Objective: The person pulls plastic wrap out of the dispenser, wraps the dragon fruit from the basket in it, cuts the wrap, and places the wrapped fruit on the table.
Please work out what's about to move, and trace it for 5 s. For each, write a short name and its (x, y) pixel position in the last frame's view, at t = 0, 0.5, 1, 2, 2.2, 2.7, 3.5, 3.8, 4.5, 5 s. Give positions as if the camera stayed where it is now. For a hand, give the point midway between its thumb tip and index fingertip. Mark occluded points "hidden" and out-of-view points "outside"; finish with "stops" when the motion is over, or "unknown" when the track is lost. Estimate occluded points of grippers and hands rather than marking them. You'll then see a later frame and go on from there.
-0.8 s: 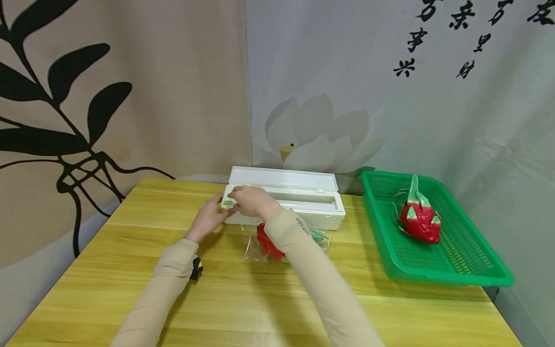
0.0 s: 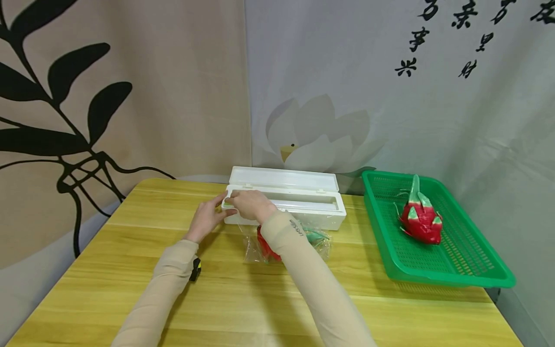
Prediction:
clear plastic wrap sheet: (258, 244) (258, 244) (258, 244) (258, 244) (258, 244) (258, 244) (258, 244) (258, 244) (285, 236) (284, 236)
small green cutter slider: (229, 201) (232, 202) (245, 203) (281, 205) (283, 205) (288, 206) (336, 207) (340, 207) hidden hidden
right hand: (227, 206) (231, 206) (241, 204) (275, 208) (276, 208) (283, 208) (331, 210) (339, 209) (329, 215) (328, 214)

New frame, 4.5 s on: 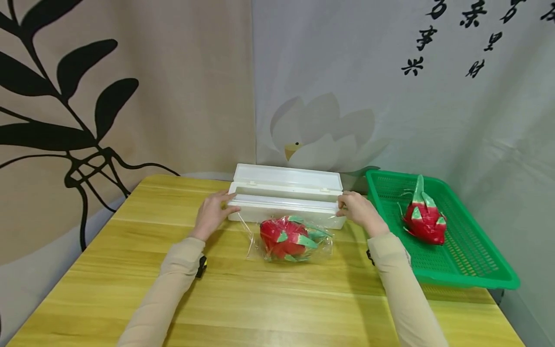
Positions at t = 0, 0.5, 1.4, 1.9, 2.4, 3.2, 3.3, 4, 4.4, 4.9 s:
red dragon fruit with green tips: (287, 239) (287, 239) (287, 239) (287, 239) (287, 239) (288, 243) (289, 244) (287, 251) stops
clear plastic wrap sheet: (289, 234) (289, 234) (290, 234) (292, 236) (292, 239) (292, 239) (292, 239) (291, 245) stops
left hand: (233, 201) (237, 207) (242, 215) (248, 229) (255, 238) (259, 235) stops
right hand: (333, 214) (332, 213) (334, 222) (330, 237) (323, 247) (319, 239) (319, 238) (319, 235) (317, 238) (307, 250)

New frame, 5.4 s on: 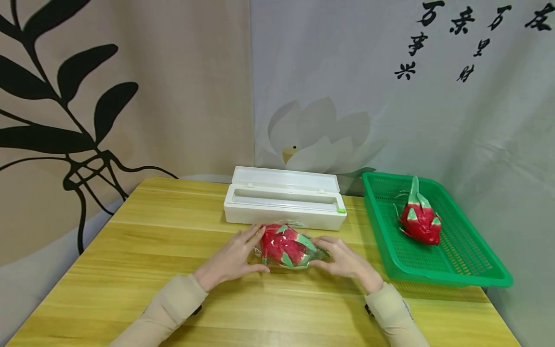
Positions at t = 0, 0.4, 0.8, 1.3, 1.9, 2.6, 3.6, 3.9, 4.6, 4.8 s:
clear plastic wrap sheet: (290, 247) (290, 245) (289, 245) (290, 244) (289, 244) (289, 248) (291, 250) (292, 250) (296, 251) (300, 253)
left hand: (262, 248) (264, 247) (266, 242) (268, 240) (268, 238) (258, 237) (258, 243) (260, 244) (287, 242) (301, 251)
right hand: (304, 252) (303, 250) (305, 254) (307, 249) (300, 245) (299, 243) (299, 242) (299, 244) (301, 241) (307, 239)

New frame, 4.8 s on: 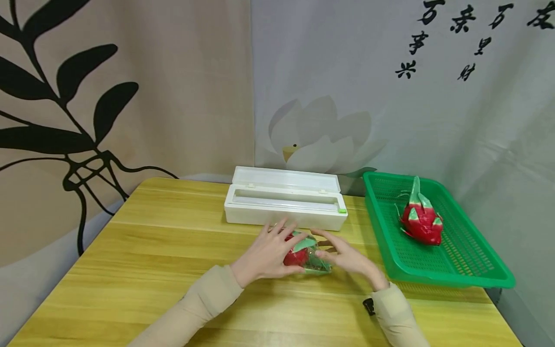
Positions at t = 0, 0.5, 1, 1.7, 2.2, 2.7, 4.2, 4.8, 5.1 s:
red dragon fruit with green tips: (296, 253) (296, 254) (294, 254) (271, 250) (246, 246) (212, 238) (169, 225) (153, 231) (153, 231)
clear plastic wrap sheet: (301, 254) (303, 255) (301, 255) (278, 251) (253, 247) (219, 238) (176, 226) (155, 231) (155, 231)
left hand: (302, 252) (299, 254) (296, 254) (273, 249) (247, 243) (213, 236) (169, 216) (203, 201) (234, 197)
right hand: (308, 239) (362, 217) (374, 221) (374, 222) (373, 222) (373, 221) (374, 221) (351, 205) (331, 200)

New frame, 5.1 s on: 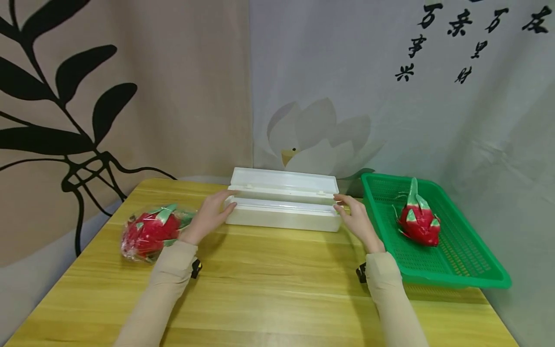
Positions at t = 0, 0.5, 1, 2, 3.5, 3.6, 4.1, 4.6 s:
clear plastic wrap sheet: hidden hidden (283, 203) (283, 201) (285, 195) (285, 194) (285, 191) (285, 187)
left hand: (233, 198) (238, 203) (238, 201) (239, 194) (236, 181) (236, 179) (236, 172) (236, 164)
right hand: (329, 201) (320, 211) (319, 207) (321, 200) (325, 187) (325, 186) (327, 180) (330, 174)

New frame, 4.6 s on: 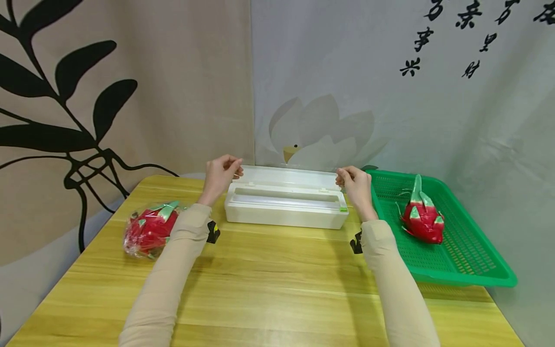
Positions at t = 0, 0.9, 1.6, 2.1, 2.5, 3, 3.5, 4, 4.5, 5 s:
clear plastic wrap sheet: (287, 184) (289, 177) (291, 171) (293, 163) (294, 159) (295, 154) (292, 143) (294, 142) (294, 137) (296, 133)
left hand: (237, 162) (236, 149) (235, 138) (234, 128) (233, 121) (232, 112) (229, 100) (227, 94) (225, 86) (224, 79)
right hand: (332, 171) (339, 158) (342, 147) (346, 137) (349, 130) (353, 122) (351, 110) (358, 103) (362, 95) (370, 88)

